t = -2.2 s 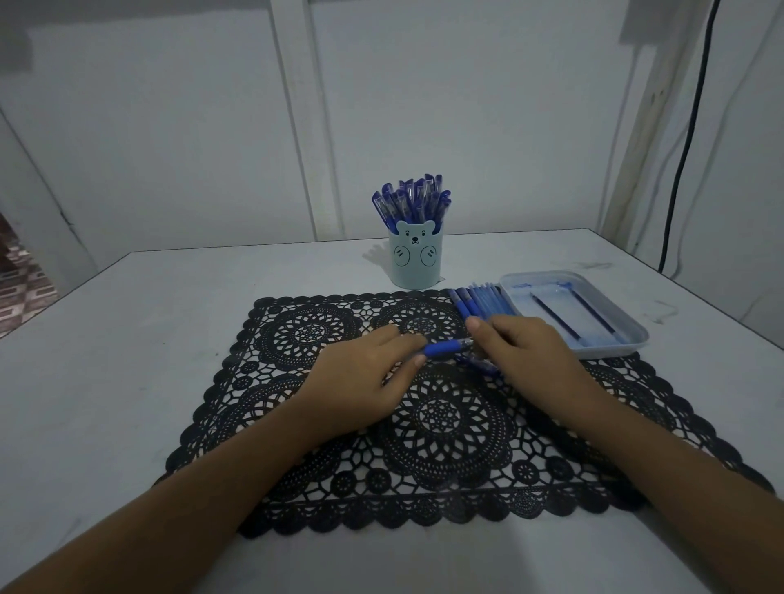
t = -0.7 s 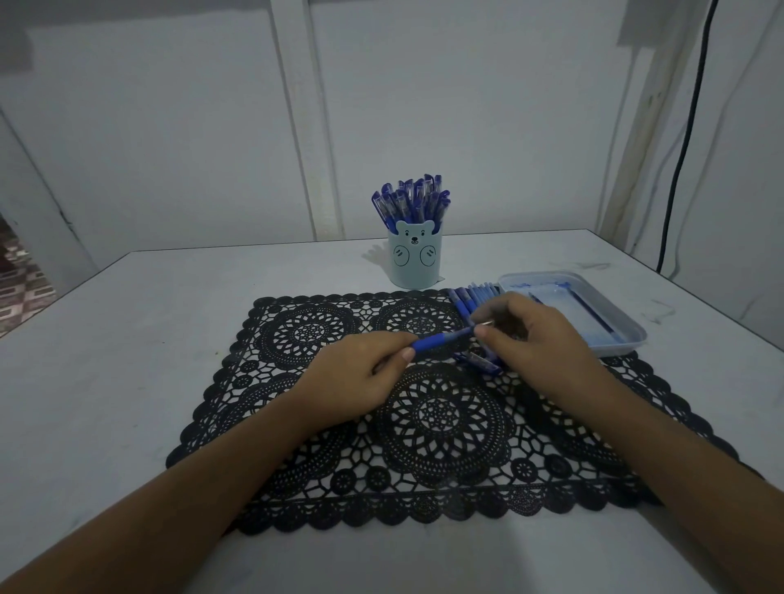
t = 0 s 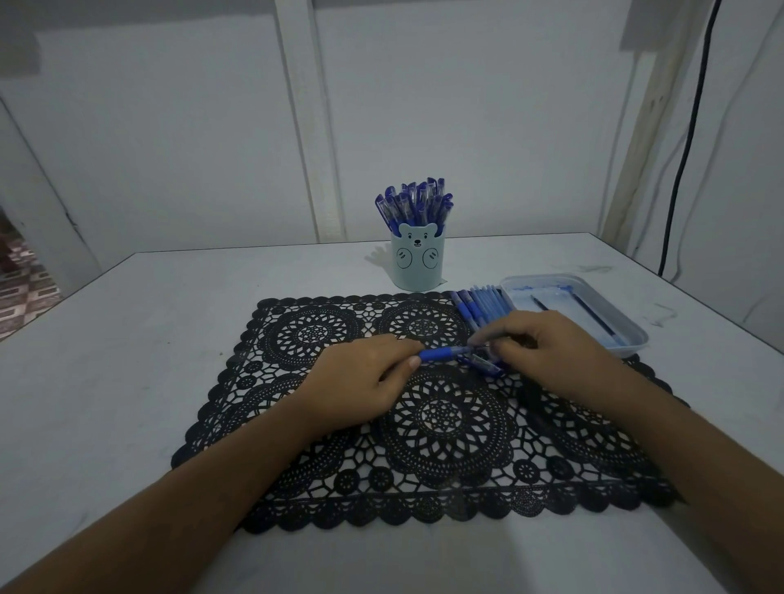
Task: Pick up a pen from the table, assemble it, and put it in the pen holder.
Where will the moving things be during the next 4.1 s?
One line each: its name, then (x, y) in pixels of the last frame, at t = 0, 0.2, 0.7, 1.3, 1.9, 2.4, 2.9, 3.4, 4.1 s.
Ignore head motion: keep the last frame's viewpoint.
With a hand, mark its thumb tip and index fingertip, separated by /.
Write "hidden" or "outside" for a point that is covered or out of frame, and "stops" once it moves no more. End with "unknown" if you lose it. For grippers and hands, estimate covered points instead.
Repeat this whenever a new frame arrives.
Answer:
blue pen: (432, 355) (425, 344) (425, 341) (427, 343) (419, 334) stops
empty pale pen refill: (466, 350) (468, 330) (462, 329) (473, 329) hidden hidden hidden hidden hidden
dark blue ink refill: (540, 305) (540, 305) (540, 305) hidden hidden (554, 317) (545, 263) (526, 290) (523, 292)
left hand: (417, 355)/(428, 350) (412, 346)/(422, 345) (408, 345)/(418, 345) (413, 347)/(426, 341) (406, 339)/(415, 338) (406, 339)/(416, 336) (409, 340)/(419, 336) (410, 338)/(421, 334) (412, 340)/(425, 334)
right hand: (489, 337)/(464, 341) (493, 313)/(494, 316) (454, 368)/(452, 358) (500, 308)/(492, 322) (509, 325)/(515, 327) (569, 317)/(582, 327) (549, 285)/(549, 277) (485, 303)/(478, 301) (492, 295)/(486, 297)

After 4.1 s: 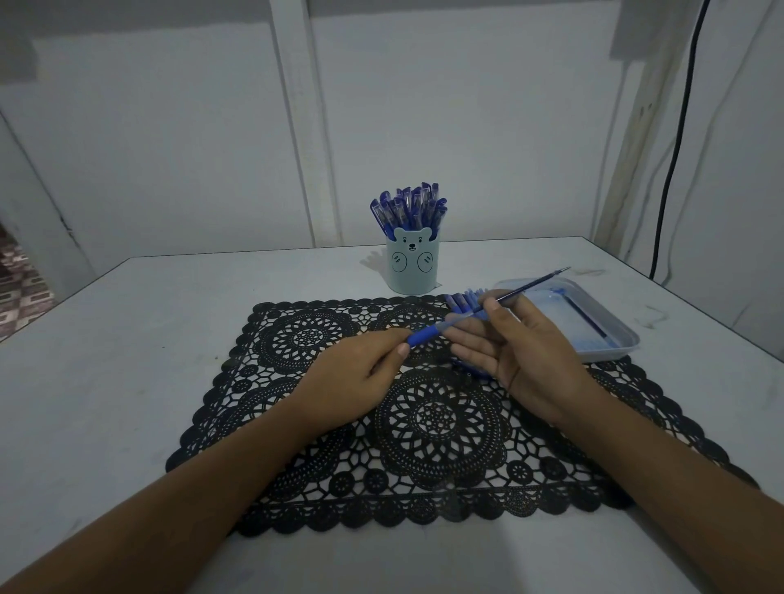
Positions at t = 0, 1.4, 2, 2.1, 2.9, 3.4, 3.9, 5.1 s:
blue pen: (420, 337) (418, 331) (429, 346) (432, 351) (435, 354) (438, 357) (423, 333) (427, 339)
blue pen cap: (473, 370) (473, 370) (473, 370) (473, 370) hidden hidden (470, 362) (484, 318)
dark blue ink refill: (513, 294) (447, 316) hidden hidden hidden hidden hidden hidden
left hand: (407, 343)/(420, 337) (404, 340)/(418, 332) (415, 352)/(429, 341) (416, 357)/(432, 344) (419, 359)/(435, 348) (418, 357)/(427, 348) (409, 343)/(418, 325) (409, 344)/(422, 328)
right hand: (485, 298)/(479, 300) (465, 326)/(465, 331) (456, 329)/(453, 329) (455, 325)/(457, 347) (457, 338)/(462, 348) (458, 337)/(479, 368) (469, 357)/(484, 350) (490, 309)/(484, 315)

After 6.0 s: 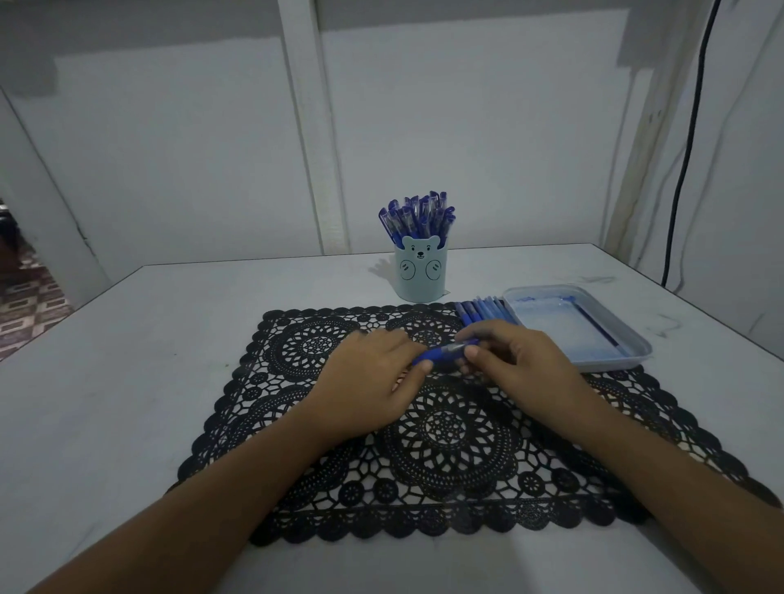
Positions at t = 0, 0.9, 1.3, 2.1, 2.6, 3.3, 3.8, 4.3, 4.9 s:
blue pen: (435, 355) (409, 147) (419, 210) hidden hidden hidden hidden hidden hidden
blue pen: (466, 318) (466, 318) (466, 318) (415, 326) (442, 356) (442, 364) (441, 358) (437, 347) (446, 360)
blue pen cap: (458, 350) (403, 118) hidden hidden hidden hidden hidden hidden hidden
left hand: (428, 360)/(430, 353) (407, 138)/(398, 103) (416, 183)/(409, 192) (421, 308)/(430, 325) (437, 361)/(432, 357) (437, 367)/(435, 357) (432, 361)/(432, 353) (427, 353)/(430, 340) (441, 356)/(442, 355)
right hand: (463, 346)/(452, 340) (475, 365)/(475, 366) (474, 364)/(479, 350) (440, 358)/(456, 361) (463, 365)/(462, 362) (449, 363)/(454, 368) (454, 352)/(451, 354) (463, 340)/(464, 352) (463, 341)/(466, 365)

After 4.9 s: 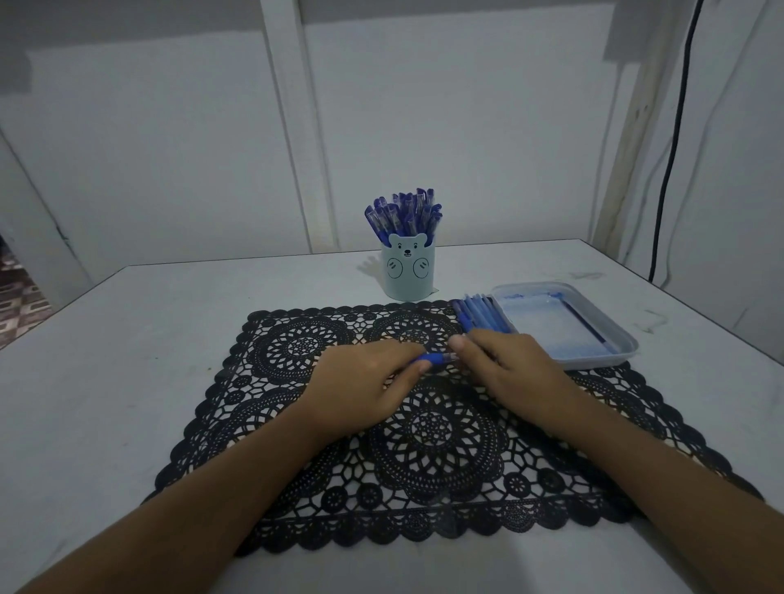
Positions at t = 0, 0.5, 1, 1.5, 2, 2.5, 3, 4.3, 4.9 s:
blue pen: (431, 360) (430, 356) (429, 358) (415, 340) (416, 342) (425, 350) (406, 336) (407, 340) (411, 342)
empty pale pen refill: hidden hidden hidden hidden hidden (458, 341) (515, 296) hidden hidden
dark blue ink refill: hidden hidden hidden hidden hidden hidden hidden (525, 298) (484, 288)
left hand: (426, 357)/(429, 355) (424, 352)/(427, 351) (427, 354)/(429, 354) (410, 338)/(413, 341) (411, 341)/(413, 342) (423, 347)/(423, 348) (405, 333)/(404, 334) (407, 334)/(405, 338) (410, 339)/(410, 342)
right hand: (448, 341)/(452, 365) (442, 360)/(448, 351) (449, 346)/(448, 355) (461, 364)/(446, 355) (445, 375)/(435, 356) (466, 330)/(463, 337) (536, 300)/(537, 299) (545, 320)/(552, 339) (488, 308)/(478, 305)

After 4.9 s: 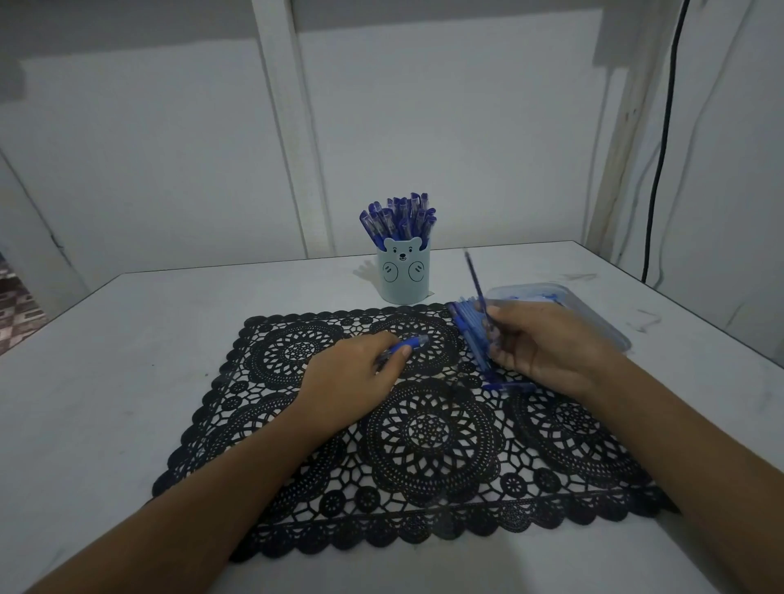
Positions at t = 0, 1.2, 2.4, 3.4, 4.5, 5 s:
blue pen: (407, 345) (414, 338) (411, 334) (420, 345) (429, 360) (430, 367)
dark blue ink refill: (478, 290) (505, 304) (460, 305) hidden hidden hidden
left hand: (405, 342)/(406, 345) (408, 339)/(409, 346) (405, 335)/(407, 343) (413, 346)/(415, 350) (425, 359)/(423, 362) (425, 358)/(426, 357)
right hand: (482, 310)/(472, 307) (473, 307)/(473, 311) (463, 322)/(460, 298) (453, 329)/(446, 324) (439, 356)/(449, 363) (440, 365)/(462, 389)

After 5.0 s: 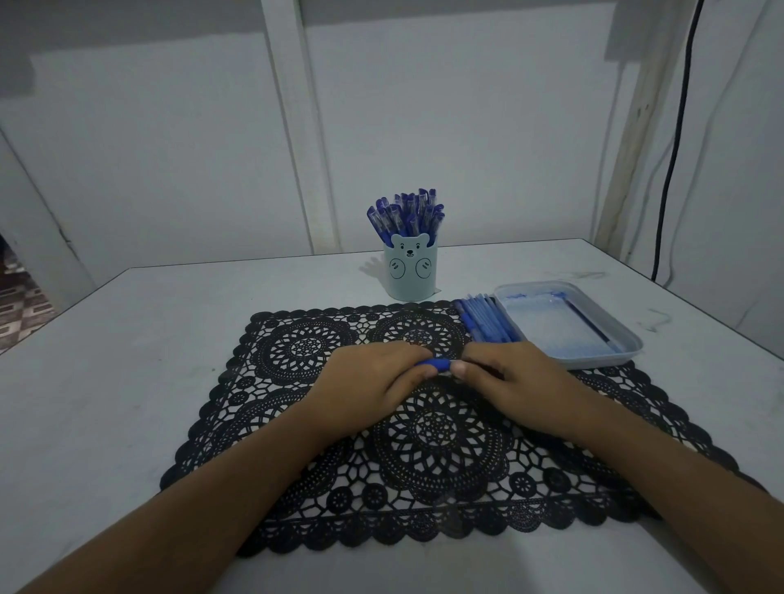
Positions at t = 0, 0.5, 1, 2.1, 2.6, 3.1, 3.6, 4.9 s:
blue pen: (437, 365) (437, 358) (435, 355) (439, 355) (435, 379) (425, 326) (395, 139) hidden
blue pen: hidden hidden (471, 319) (471, 319) (471, 319) (471, 319) (471, 319) (426, 314)
blue pen cap: hidden hidden hidden (470, 347) (458, 335) (448, 324) (382, 107) hidden
left hand: (433, 355)/(434, 354) (436, 356)/(432, 350) (436, 356)/(432, 351) (437, 356)/(434, 355) (435, 375)/(432, 383) (427, 326)/(431, 317) (393, 136)/(391, 130) (424, 305)/(440, 326)
right hand: (448, 362)/(470, 387) (472, 333)/(496, 352) (510, 371)/(503, 365) (459, 349)/(441, 338) (447, 382)/(428, 365) (455, 344)/(456, 309) (459, 362)/(458, 348) (450, 339)/(461, 349)

